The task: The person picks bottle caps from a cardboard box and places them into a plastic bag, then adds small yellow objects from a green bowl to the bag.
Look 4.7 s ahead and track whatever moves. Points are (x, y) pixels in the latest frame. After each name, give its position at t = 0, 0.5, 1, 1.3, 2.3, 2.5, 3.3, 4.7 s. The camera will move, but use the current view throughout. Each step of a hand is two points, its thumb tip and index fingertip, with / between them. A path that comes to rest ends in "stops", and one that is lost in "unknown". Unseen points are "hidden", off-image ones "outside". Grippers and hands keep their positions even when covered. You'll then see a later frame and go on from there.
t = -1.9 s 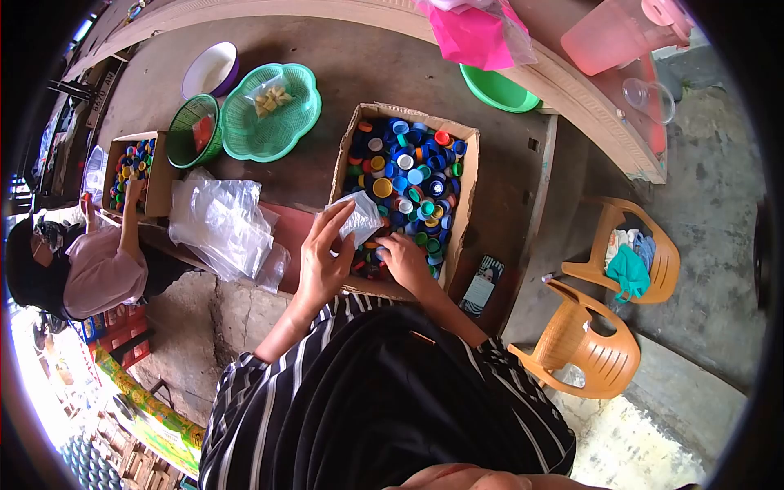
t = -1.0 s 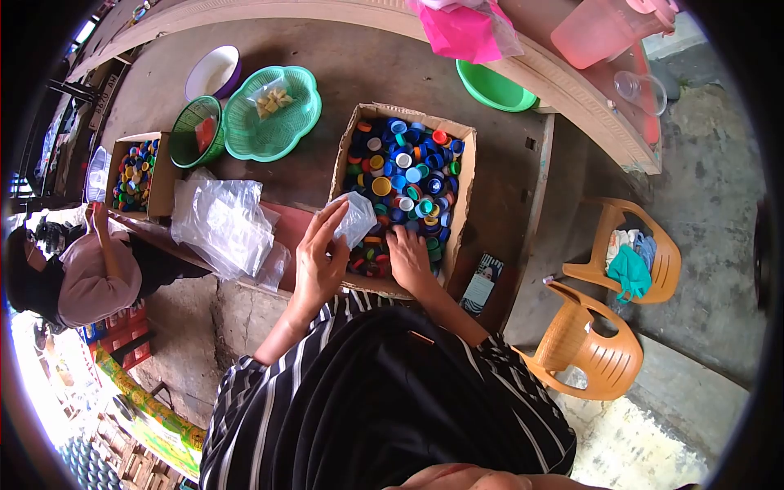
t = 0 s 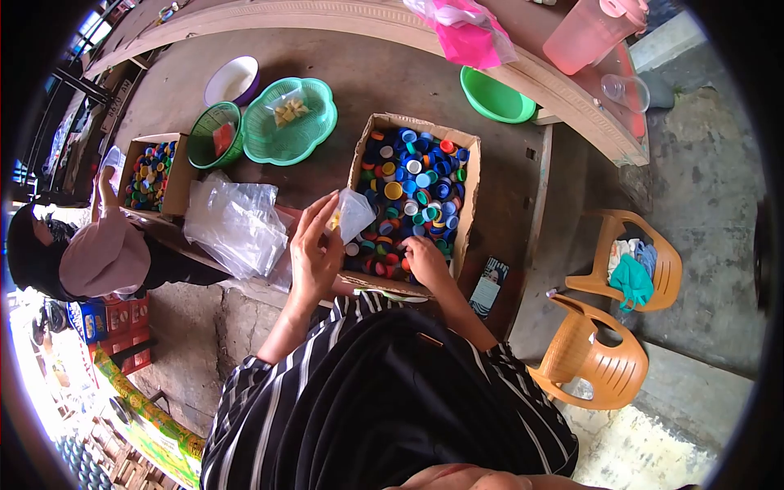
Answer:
clear plastic bag: (352, 214) (322, 232) (329, 237) (327, 244) (332, 247) (330, 251) (338, 253) (284, 239)
yellow bottle cap: hidden hidden hidden hidden hidden hidden (396, 247) (398, 222)
left hand: (332, 233)/(337, 196) (303, 249)/(302, 211) (312, 256)/(312, 220) (309, 260)/(311, 225) (318, 264)/(319, 230) (315, 267)/(316, 235) (325, 270)/(328, 239) (277, 258)/(280, 216)
right hand: (406, 254)/(404, 247) (384, 240)/(377, 228) (400, 246)/(400, 233) (420, 248)/(418, 237) (408, 247)/(410, 245) (408, 245)/(411, 245) (399, 248)/(400, 235) (404, 231)/(402, 212)

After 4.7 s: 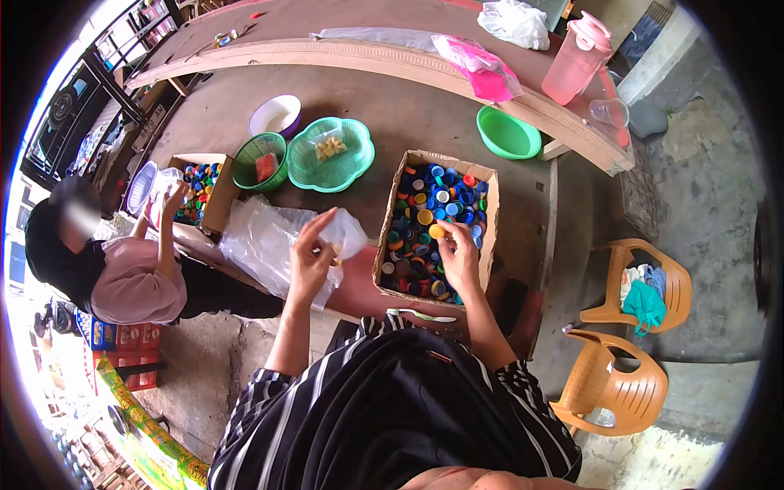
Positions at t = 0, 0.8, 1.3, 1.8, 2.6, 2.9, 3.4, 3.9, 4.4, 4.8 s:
clear plastic bag: (342, 236) (351, 253) (356, 254) (364, 248) (375, 250) (374, 257) (378, 257) (372, 259) (386, 255) (377, 251)
yellow bottle cap: hidden hidden (450, 253) (438, 259) hidden hidden (430, 265) (448, 243) (433, 262) hidden
left hand: (333, 254)/(341, 215) (323, 262)/(329, 224) (338, 267)/(346, 227) (350, 264)/(361, 225) (377, 263)/(365, 220) (419, 275)/(391, 224) (426, 274)/(402, 223) (414, 262)/(406, 233) (389, 265)/(398, 238) (359, 268)/(369, 231)
right hand: (441, 240)/(440, 222) (465, 244)/(464, 245) (446, 254)/(456, 248) (434, 259)/(440, 258) (426, 262)/(430, 260) (421, 274)/(421, 269) (435, 272)/(435, 271) (448, 248)/(452, 240) (429, 270)/(436, 251) (422, 255)/(420, 235)

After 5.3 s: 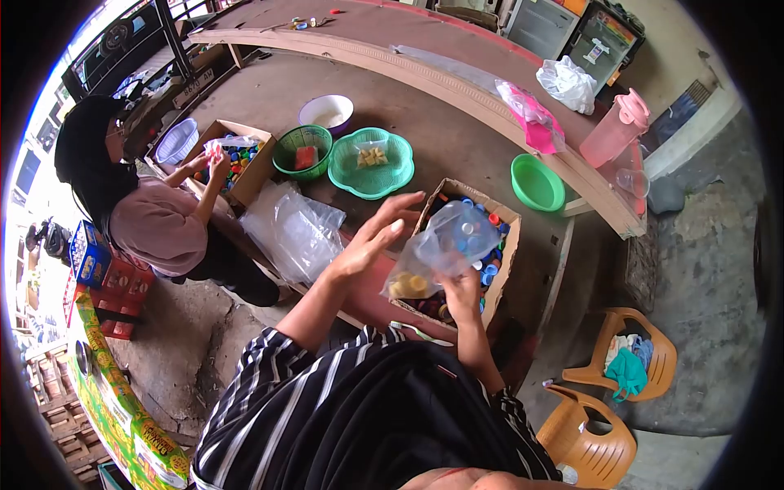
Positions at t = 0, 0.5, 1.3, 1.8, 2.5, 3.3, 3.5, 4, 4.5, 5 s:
clear plastic bag: (441, 251) (476, 251) (465, 270) (446, 269) (415, 267) (400, 243) (405, 249) (409, 248) (401, 255) (392, 261)
yellow bottle cap: hidden hidden hidden hidden hidden hidden hidden hidden (485, 226) (473, 239)
left hand: (405, 229)/(422, 199) (428, 295)/(435, 278) (401, 273)/(415, 269) (384, 269)/(396, 269) (421, 279)/(415, 247) (379, 245)/(389, 241) (387, 246)/(398, 236) (394, 246)/(404, 232) (384, 255)/(394, 239) (376, 260)/(386, 242)
right hand: (434, 269)/(434, 262) (482, 258)/(481, 244) (483, 278)/(485, 264) (492, 277)/(492, 266) (401, 292)/(408, 282) (488, 227)/(490, 222) (491, 224)/(496, 212) (496, 231)/(491, 222) (484, 229)/(486, 217) (470, 239)/(473, 237)

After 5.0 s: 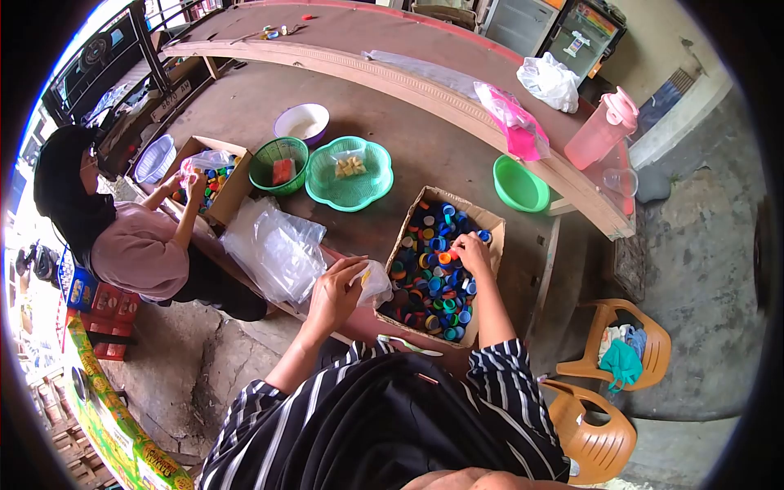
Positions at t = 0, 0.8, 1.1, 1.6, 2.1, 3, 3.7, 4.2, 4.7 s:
clear plastic bag: (372, 282) (376, 283) (373, 282) (372, 281) (369, 277) (370, 282) (374, 243) (400, 278) (404, 277)
yellow bottle cap: (456, 248) (429, 280) (421, 279) hidden hidden hidden hidden hidden hidden
left hand: (357, 282)/(366, 263) (363, 279)/(373, 262) (359, 277)/(370, 261) (357, 281)/(367, 261) (354, 271)/(365, 255) (354, 270)/(376, 259) (366, 259)/(367, 250) (394, 282)/(400, 248) (397, 271)/(399, 242)
right hand: (454, 248)/(456, 246) (428, 289)/(434, 281) (421, 287)/(430, 278) (421, 290)/(419, 284) (416, 296)/(418, 291) (394, 286)/(394, 241) (446, 247)/(435, 236) (469, 276)/(468, 272) (460, 270)/(469, 270)

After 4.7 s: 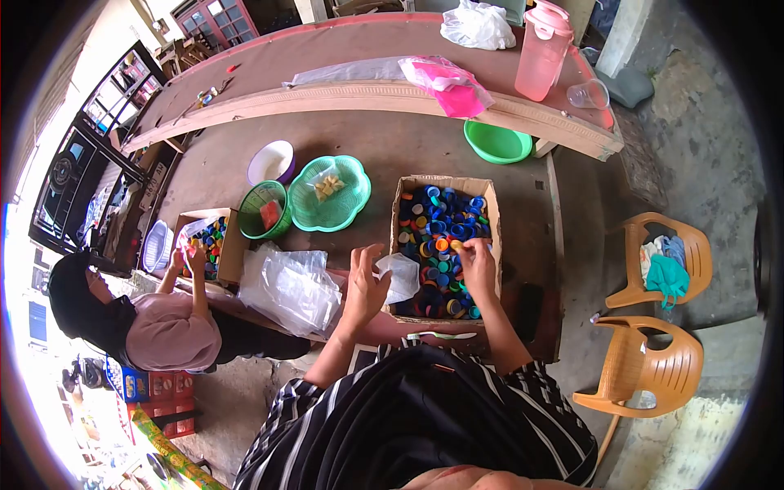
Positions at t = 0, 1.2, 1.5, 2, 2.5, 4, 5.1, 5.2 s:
clear plastic bag: (398, 277) (385, 279) (387, 275) (387, 276) (387, 287) (371, 296) (362, 299) (362, 295)
left hand: (390, 274)/(381, 246) (376, 275)/(378, 253) (374, 272)/(378, 250) (376, 273)/(380, 251) (372, 284)/(378, 262) (356, 298)/(363, 273) (352, 300)/(352, 275) (351, 295)/(353, 270)
right hand: (457, 249)/(467, 246) (450, 244)/(450, 243) (431, 242)/(424, 233) (447, 239)/(444, 237) (434, 269)/(436, 264) (435, 305)/(434, 295) (427, 304)/(434, 303) (428, 302)/(434, 302)

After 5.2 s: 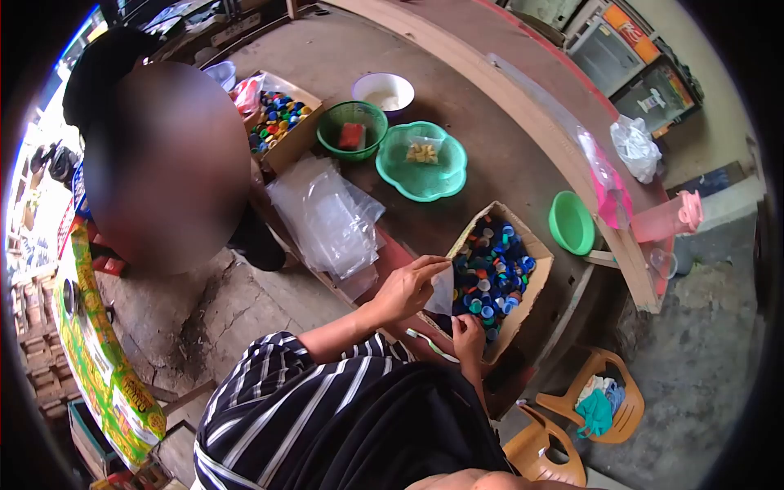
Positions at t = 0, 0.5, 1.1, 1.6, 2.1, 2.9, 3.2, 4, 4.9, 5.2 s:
clear plastic bag: (440, 290) (446, 265) (464, 247) (479, 238) (478, 248) (468, 265) (463, 259) (464, 248) (446, 260) (455, 265)
yellow bottle cap: hidden hidden hidden hidden hidden hidden hidden hidden (488, 271) (493, 287)
left hand: (429, 283)/(448, 264) (430, 254)/(457, 242) (449, 234)/(473, 226) (463, 224)/(486, 222) (462, 234)/(486, 233) (453, 254)/(479, 248) (449, 249)/(474, 241) (448, 239)/(472, 229) (433, 251)/(456, 240) (441, 256)/(466, 244)
right hand: (454, 317)/(458, 321) (444, 320)/(447, 318) (507, 267)/(522, 258) (465, 285)/(475, 273) (492, 238)/(511, 226) (456, 302)/(462, 290) (493, 292)/(497, 285) (476, 287)/(478, 277) (488, 275)/(496, 270) (489, 293)/(498, 290)

